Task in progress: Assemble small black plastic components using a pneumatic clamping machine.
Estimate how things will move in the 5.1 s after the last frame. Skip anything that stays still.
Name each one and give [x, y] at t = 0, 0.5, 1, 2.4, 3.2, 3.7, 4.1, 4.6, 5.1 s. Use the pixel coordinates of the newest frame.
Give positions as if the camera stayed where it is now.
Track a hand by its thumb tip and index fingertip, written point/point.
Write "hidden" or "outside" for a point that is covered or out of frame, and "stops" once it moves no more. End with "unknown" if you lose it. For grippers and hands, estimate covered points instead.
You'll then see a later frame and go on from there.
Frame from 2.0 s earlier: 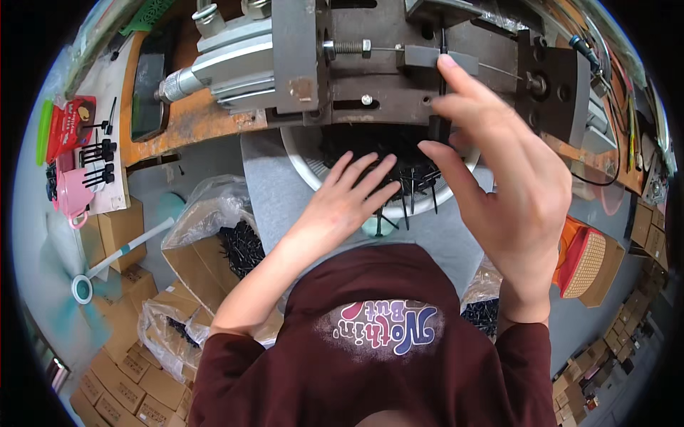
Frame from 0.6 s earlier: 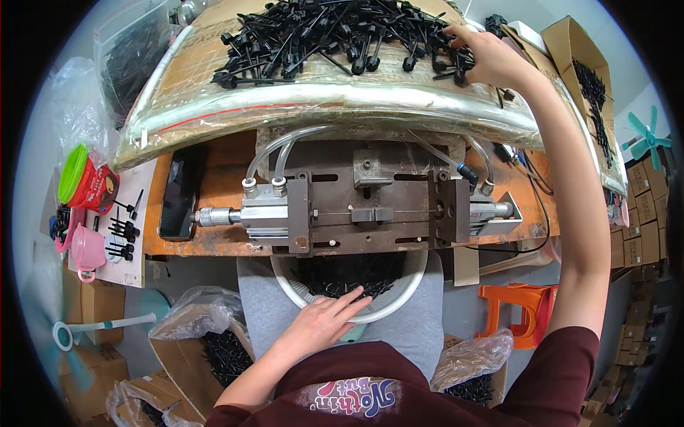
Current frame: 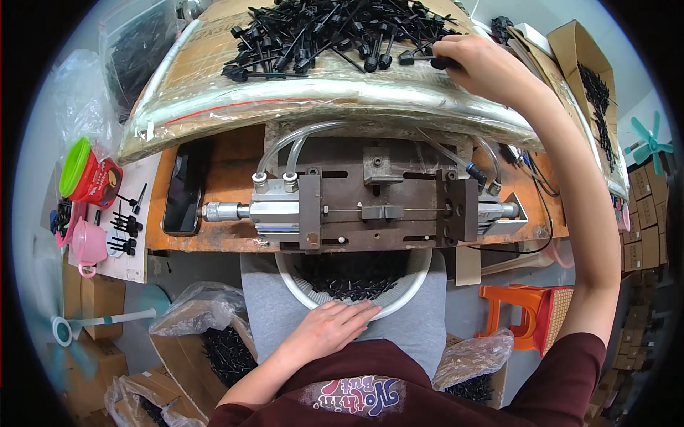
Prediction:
bunch of black plastic stem parts: [440, 60] [508, 43] [488, 183] [484, 273] [474, 242] [459, 258] [473, 244] [495, 234] [381, 219]
black plastic stem part: hidden hidden hidden hidden [395, 256] [384, 204] hidden hidden hidden
black plastic stem part: hidden hidden hidden hidden hidden hidden [394, 236] [384, 204] hidden
left hand: [363, 330]/[378, 307] [371, 261]/[364, 201] [383, 295]/[389, 263] [380, 269]/[387, 248] [385, 310]/[393, 287] [379, 269]/[383, 246] [391, 293]/[401, 265] [380, 273]/[382, 250] [383, 69]/[384, 55]
right hand: [453, 71]/[443, 54] [512, 32]/[488, 33] [503, 170]/[482, 165] [443, 261]/[449, 247] [458, 239]/[463, 225] [438, 257]/[455, 246] [456, 240]/[451, 229] [489, 256]/[494, 221] [382, 268]/[385, 250]

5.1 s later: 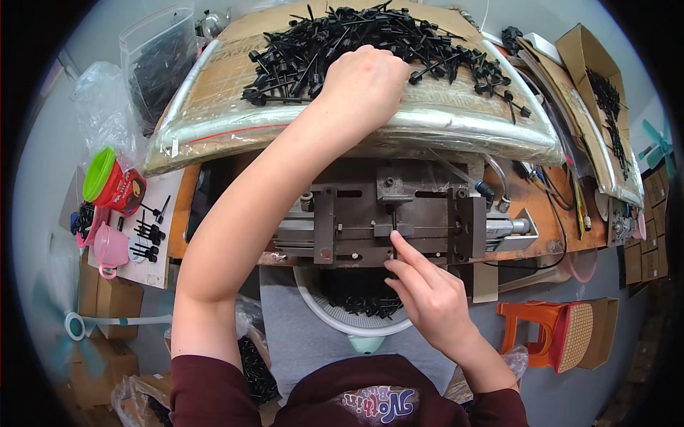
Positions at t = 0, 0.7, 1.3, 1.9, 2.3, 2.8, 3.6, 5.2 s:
black plastic stem part: hidden [371, 152] [403, 233] [399, 219] [398, 222] [397, 265] hidden hidden
bunch of black plastic stem parts: hidden hidden [364, 55] [449, 44] [395, 75] [412, 41] [485, 38] [502, 257]
left hand: [394, 92]/[395, 78] [362, 229]/[380, 194] [395, 295]/[398, 276] [394, 282]/[396, 267] [394, 287]/[395, 272] [395, 328]/[399, 305] [363, 205]/[346, 139] [393, 286]/[399, 264]
right hand: [394, 284]/[396, 267] [389, 107]/[392, 90] [368, 68]/[355, 52] [427, 50]/[419, 43] [388, 78]/[381, 55] [407, 53]/[415, 46] [482, 34]/[467, 28] [469, 252]/[476, 237]

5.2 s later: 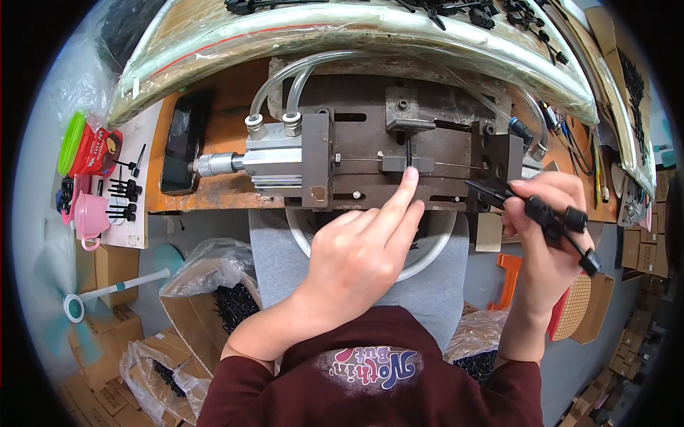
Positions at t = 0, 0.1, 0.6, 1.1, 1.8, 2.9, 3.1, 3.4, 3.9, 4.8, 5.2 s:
bunch of black plastic stem parts: [543, 217] [532, 234] [472, 269] [498, 252] [508, 239] [527, 209] [511, 216] [447, 187] [409, 163] hidden hidden
black plastic stem part: hidden hidden [443, 211] [408, 155] hidden hidden hidden hidden hidden hidden hidden
black plastic stem part: hidden hidden hidden hidden hidden hidden hidden hidden outside [419, 169] [406, 163]
left hand: [402, 235]/[412, 208] [404, 228]/[411, 201] [421, 267]/[437, 234] [401, 231]/[409, 204] [400, 241]/[411, 218] [401, 230]/[409, 204] [406, 236]/[410, 205] [395, 39]/[407, 15] outside [407, 257]/[418, 222] [404, 246]/[405, 224]
right hand: [503, 204]/[513, 186] [496, 215]/[507, 194] [460, 246]/[468, 209] [482, 231]/[489, 199] [486, 218]/[495, 201] [525, 252]/[541, 182] [496, 252]/[523, 205] [431, 245]/[443, 226] [409, 226]/[414, 212] [490, 28]/[491, 14] [507, 32]/[499, 5]

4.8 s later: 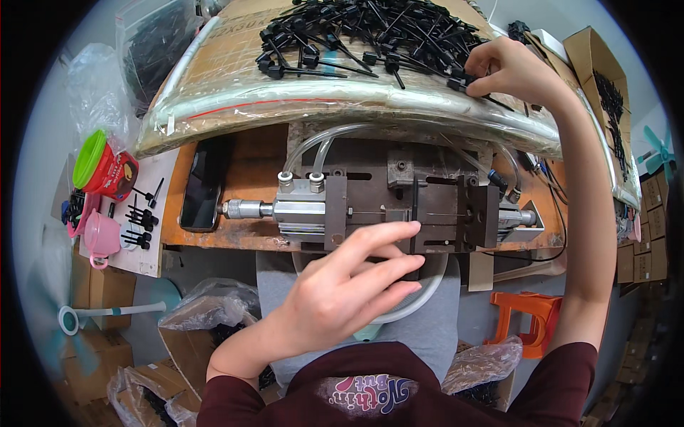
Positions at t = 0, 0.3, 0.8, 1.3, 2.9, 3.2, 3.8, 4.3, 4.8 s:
black plastic stem part: [415, 219] [403, 213] [406, 206] hidden hidden hidden hidden hidden hidden
bunch of black plastic stem parts: [470, 83] [482, 82] [493, 74] [493, 182] [453, 283] [479, 265] [476, 274] [482, 275] [486, 265]
black plastic stem part: hidden hidden hidden hidden [428, 241] [402, 232] [406, 225] hidden hidden
left hand: [406, 288]/[415, 260] [403, 282]/[403, 264] [407, 267]/[406, 252] [407, 242]/[395, 180] [423, 303]/[437, 269] [398, 280]/[407, 256] [418, 297]/[428, 264] [399, 282]/[408, 260] [418, 293]/[427, 265]
right hand: [473, 90]/[475, 74] [488, 90]/[482, 64] [489, 88]/[494, 74] [468, 210]/[459, 203] [429, 302]/[425, 306] [463, 264]/[444, 281] [468, 260]/[458, 269] [487, 250]/[455, 277] [484, 246]/[458, 268]

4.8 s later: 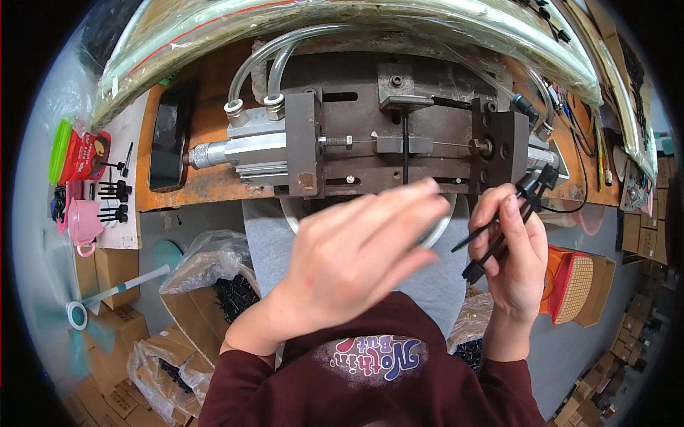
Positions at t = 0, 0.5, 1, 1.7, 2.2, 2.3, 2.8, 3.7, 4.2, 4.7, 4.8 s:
bunch of black plastic stem parts: [511, 219] [492, 212] [547, 202] [527, 270] [463, 278] [490, 275] [529, 266] hidden hidden hidden hidden
black plastic stem part: hidden hidden [462, 217] [407, 137] hidden hidden hidden hidden hidden hidden hidden
black plastic stem part: hidden hidden hidden hidden [451, 283] [428, 196] [407, 136] hidden hidden hidden hidden
bunch of black plastic stem parts: hidden hidden hidden hidden hidden hidden hidden outside outside [478, 171] [484, 182]
left hand: [423, 249]/[435, 213] [428, 287]/[451, 269] [414, 267]/[422, 239] [402, 215]/[402, 193] [429, 286]/[448, 255] [408, 259]/[425, 230] [389, 215]/[402, 193] [403, 216]/[406, 197] [399, 213]/[401, 195] [421, 267]/[418, 193] [419, 270]/[428, 224]
right hand: [510, 194]/[475, 219] [490, 194]/[457, 222] [552, 198]/[525, 173] [524, 215]/[524, 174] [447, 213]/[453, 177] [480, 215]/[489, 163] [499, 226]/[544, 164] outside outside [470, 179]/[470, 130] [468, 199]/[473, 153]

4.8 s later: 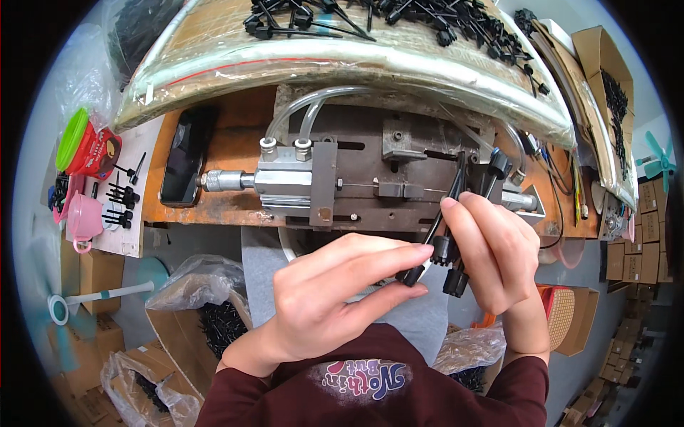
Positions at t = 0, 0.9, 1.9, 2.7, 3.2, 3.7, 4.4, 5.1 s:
bunch of black plastic stem parts: [462, 219] [456, 232] [445, 271] [518, 226] [464, 231] [399, 197] hidden hidden
black plastic stem part: [425, 246] [400, 201] hidden hidden hidden hidden hidden hidden
black plastic stem part: hidden [436, 226] [400, 196] hidden hidden hidden hidden hidden
black plastic stem part: hidden hidden [407, 244] [398, 275] [406, 267] [364, 264] [110, 118] [151, 152]
left hand: [409, 290]/[418, 250] [423, 297]/[433, 266] [404, 239]/[419, 239] [391, 262]/[395, 242] [391, 247]/[394, 230] [391, 285]/[387, 252] [111, 124]/[102, 113] [146, 149]/[134, 142]
right hand: [450, 233]/[453, 198] [435, 252]/[434, 239] [419, 285]/[426, 274] [537, 238]/[510, 192] [447, 268]/[468, 238] [401, 249]/[404, 233] [471, 202]/[477, 186] [463, 235]/[467, 205]

